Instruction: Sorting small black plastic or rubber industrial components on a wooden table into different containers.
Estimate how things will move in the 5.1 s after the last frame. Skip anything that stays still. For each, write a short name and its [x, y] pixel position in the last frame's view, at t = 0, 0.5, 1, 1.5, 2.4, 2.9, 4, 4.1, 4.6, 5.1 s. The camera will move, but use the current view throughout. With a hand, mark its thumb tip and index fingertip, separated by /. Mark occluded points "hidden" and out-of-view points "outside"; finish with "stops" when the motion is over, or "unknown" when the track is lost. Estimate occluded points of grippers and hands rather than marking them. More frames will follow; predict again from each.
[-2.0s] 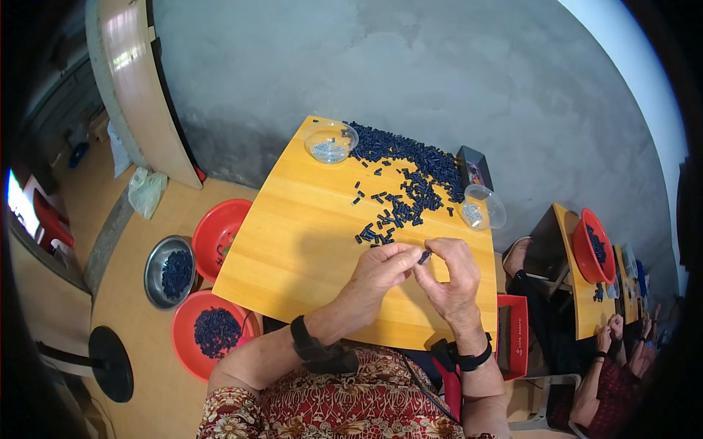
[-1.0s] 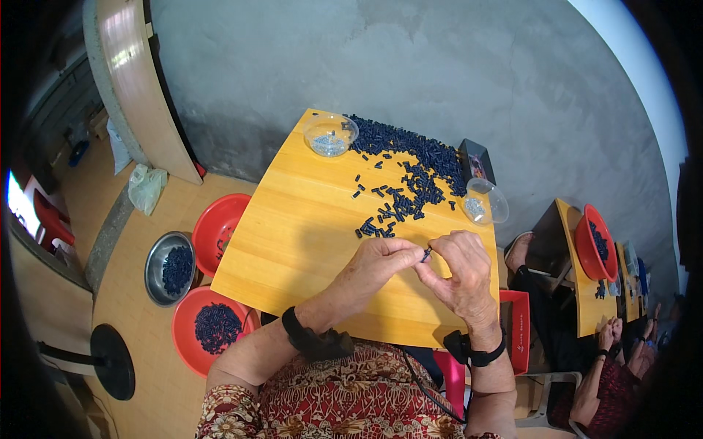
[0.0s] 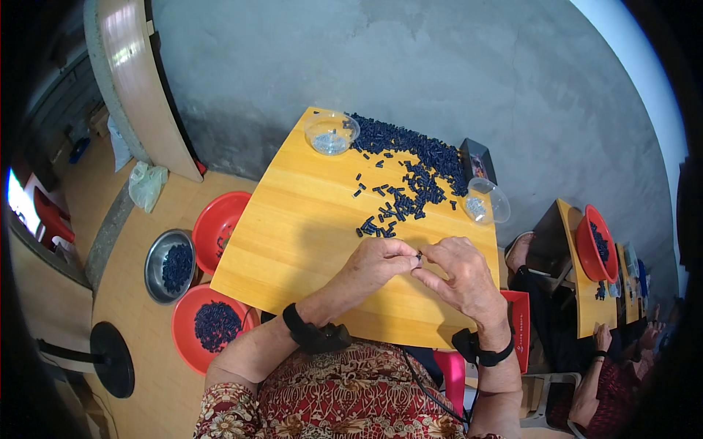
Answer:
small black component: hidden hidden hidden hidden hidden hidden [392, 246] [383, 253] [384, 259] [391, 249]
left hand: [414, 263]/[416, 265] [414, 260]/[415, 262] [416, 256]/[419, 260] [414, 256]/[416, 262] [407, 259]/[410, 261] [188, 222]/[190, 216] [203, 247]/[207, 239] [286, 249]/[295, 244] [378, 262]/[384, 261] [380, 252]/[387, 252]
right hand: [424, 271]/[430, 260] [424, 259]/[426, 251] [419, 265]/[426, 245] [418, 264]/[426, 247] [411, 261]/[420, 258] [440, 251]/[442, 243] [398, 251]/[403, 248] [389, 258]/[393, 253] [393, 265]/[396, 257] [390, 260]/[394, 247]

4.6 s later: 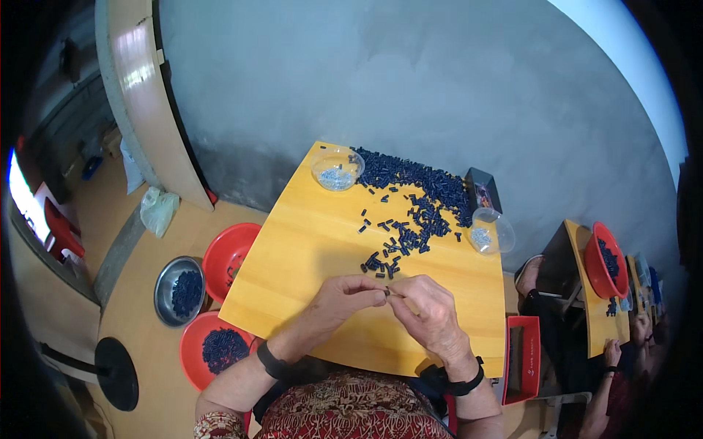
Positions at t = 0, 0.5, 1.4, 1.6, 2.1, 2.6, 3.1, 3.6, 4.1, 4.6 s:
small black component: [387, 292] [394, 281] [382, 285] [363, 265] [345, 254] [331, 241] [335, 249] [363, 256] [342, 231] [342, 237]
left hand: [381, 295]/[388, 293] [384, 285]/[391, 284] [376, 286]/[380, 286] [356, 265]/[360, 266] [342, 256]/[345, 257] [329, 242]/[331, 245] [333, 251]/[334, 251] [358, 259]/[355, 255] [342, 234]/[341, 233] [340, 240]/[340, 240]
right hand: [396, 298]/[398, 290] [394, 293]/[397, 280] [391, 294]/[394, 283] [434, 255]/[436, 246] [396, 267]/[402, 239] [392, 300]/[395, 258] [363, 287]/[365, 249] [377, 291]/[382, 251] [410, 287]/[416, 250] [423, 250]/[420, 239]

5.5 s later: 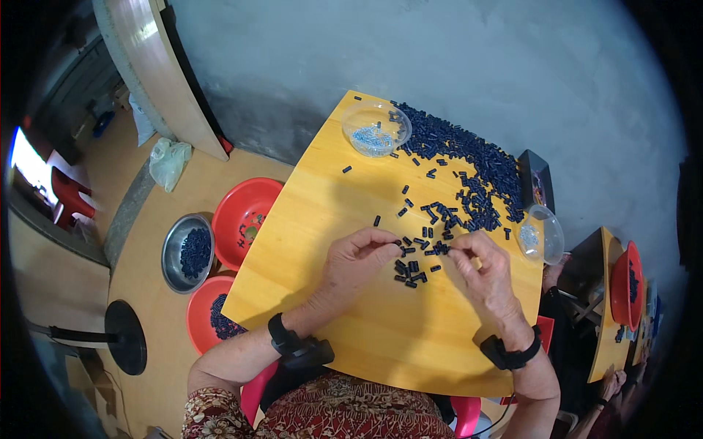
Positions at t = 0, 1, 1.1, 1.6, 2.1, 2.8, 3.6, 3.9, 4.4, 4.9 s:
small black component: [398, 243] [406, 265] [409, 264] hidden hidden [249, 205] [253, 214] stops
left hand: [394, 250]/[397, 242] [401, 261]/[407, 261] [402, 261]/[408, 261] [317, 140]/[314, 142] [336, 182]/[336, 179] [243, 200]/[252, 195] [247, 209]/[254, 204] stops
right hand: [457, 254]/[458, 249] [426, 292]/[423, 284] [427, 289]/[426, 280] [431, 251]/[432, 247] [468, 231]/[468, 225] [415, 208]/[414, 204] [409, 215]/[412, 208] [404, 206]/[405, 202] [429, 182]/[431, 176] [390, 239]/[398, 198]

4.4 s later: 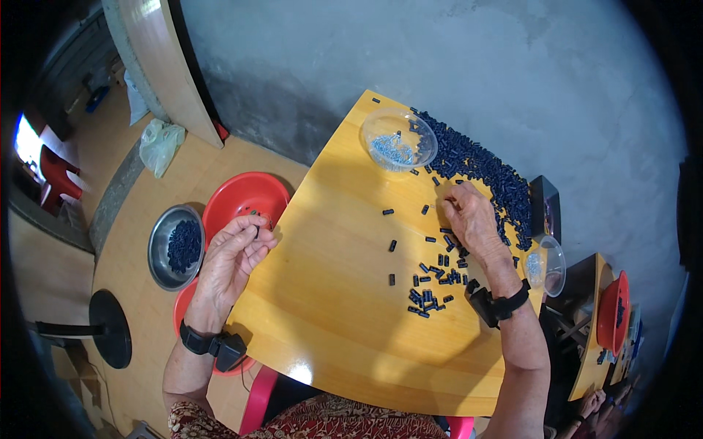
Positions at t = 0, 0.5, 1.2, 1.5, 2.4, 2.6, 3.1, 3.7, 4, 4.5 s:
stainless steel bowl: [176, 247] [176, 247] [176, 247] [176, 247] [176, 247] [176, 247] [176, 247] [176, 247] [176, 247] [192, 240]
small black component: [257, 232] [256, 229] hidden hidden hidden hidden [205, 267] [192, 258] hidden hidden
small heap of black components: [436, 277] [431, 280] [422, 282] [421, 290] [421, 296] stops
left hand: [250, 225]/[259, 219] [250, 224]/[259, 221] [187, 244]/[193, 241] [226, 257]/[233, 255] [194, 265]/[203, 268] [190, 266]/[203, 268] [184, 263]/[204, 252] [171, 260]/[190, 249] [166, 259]/[186, 253] [206, 264]/[210, 258]
right hand: [447, 204]/[449, 198] [404, 263]/[415, 221] [408, 273]/[421, 219] [365, 274]/[360, 221] [358, 226]/[360, 178] [356, 228]/[360, 182] [356, 221]/[367, 179] unknown

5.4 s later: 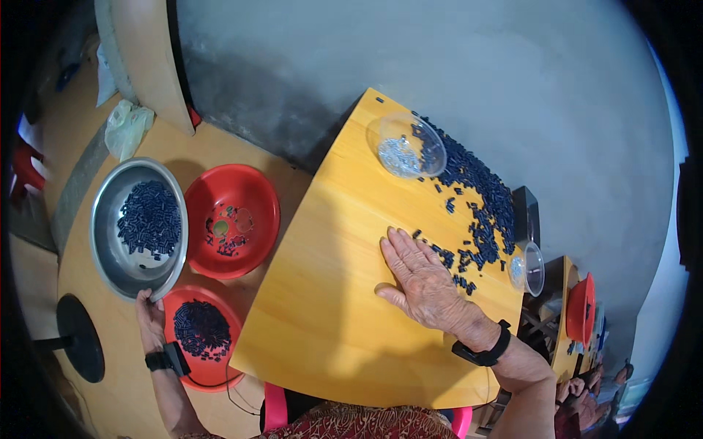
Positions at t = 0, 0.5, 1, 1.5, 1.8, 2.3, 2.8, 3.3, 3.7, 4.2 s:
stainless steel bowl: [139, 229] [170, 227] [199, 243] [214, 244] [218, 241] [218, 238] [225, 231] stops
small heap of black components: [437, 269] [434, 283] [426, 287] [420, 284] [428, 286] [426, 286] [419, 287] stops
left hand: [148, 290]/[146, 286] [153, 309]/[150, 301] [173, 323]/[172, 316] [183, 327]/[184, 314] [186, 321]/[188, 318] [189, 324]/[195, 315] [192, 313]/[194, 303] [195, 313]/[195, 308] [195, 304]/[194, 306] [193, 307]/[190, 306]
right hand: [382, 290]/[391, 242] [477, 253]/[479, 220] [407, 295]/[413, 250] [419, 291]/[434, 247] [437, 300]/[458, 255] [468, 301]/[480, 263] [407, 331]/[419, 283] [435, 299]/[444, 264] [428, 272]/[435, 234] [434, 268]/[440, 229]

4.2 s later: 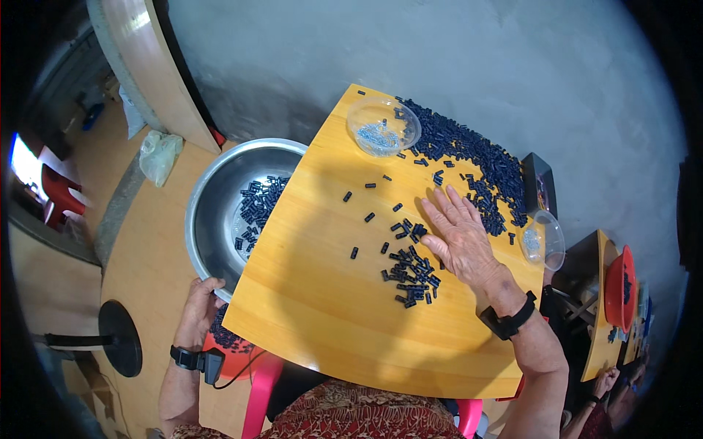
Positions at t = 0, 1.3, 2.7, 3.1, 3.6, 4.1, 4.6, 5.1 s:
small heap of black components: [411, 263] [370, 247] [376, 241] [376, 242] [377, 243] [379, 246] [367, 245] [360, 245]
left hand: [221, 281]/[219, 280] [225, 269]/[227, 269] [227, 273]/[229, 270] stops
right hand: [423, 239]/[429, 201] [363, 276]/[368, 211] [407, 249]/[412, 209] [385, 292]/[397, 223] [387, 276]/[390, 224] [399, 298]/[400, 254] [351, 332]/[338, 285] [386, 274]/[378, 208]

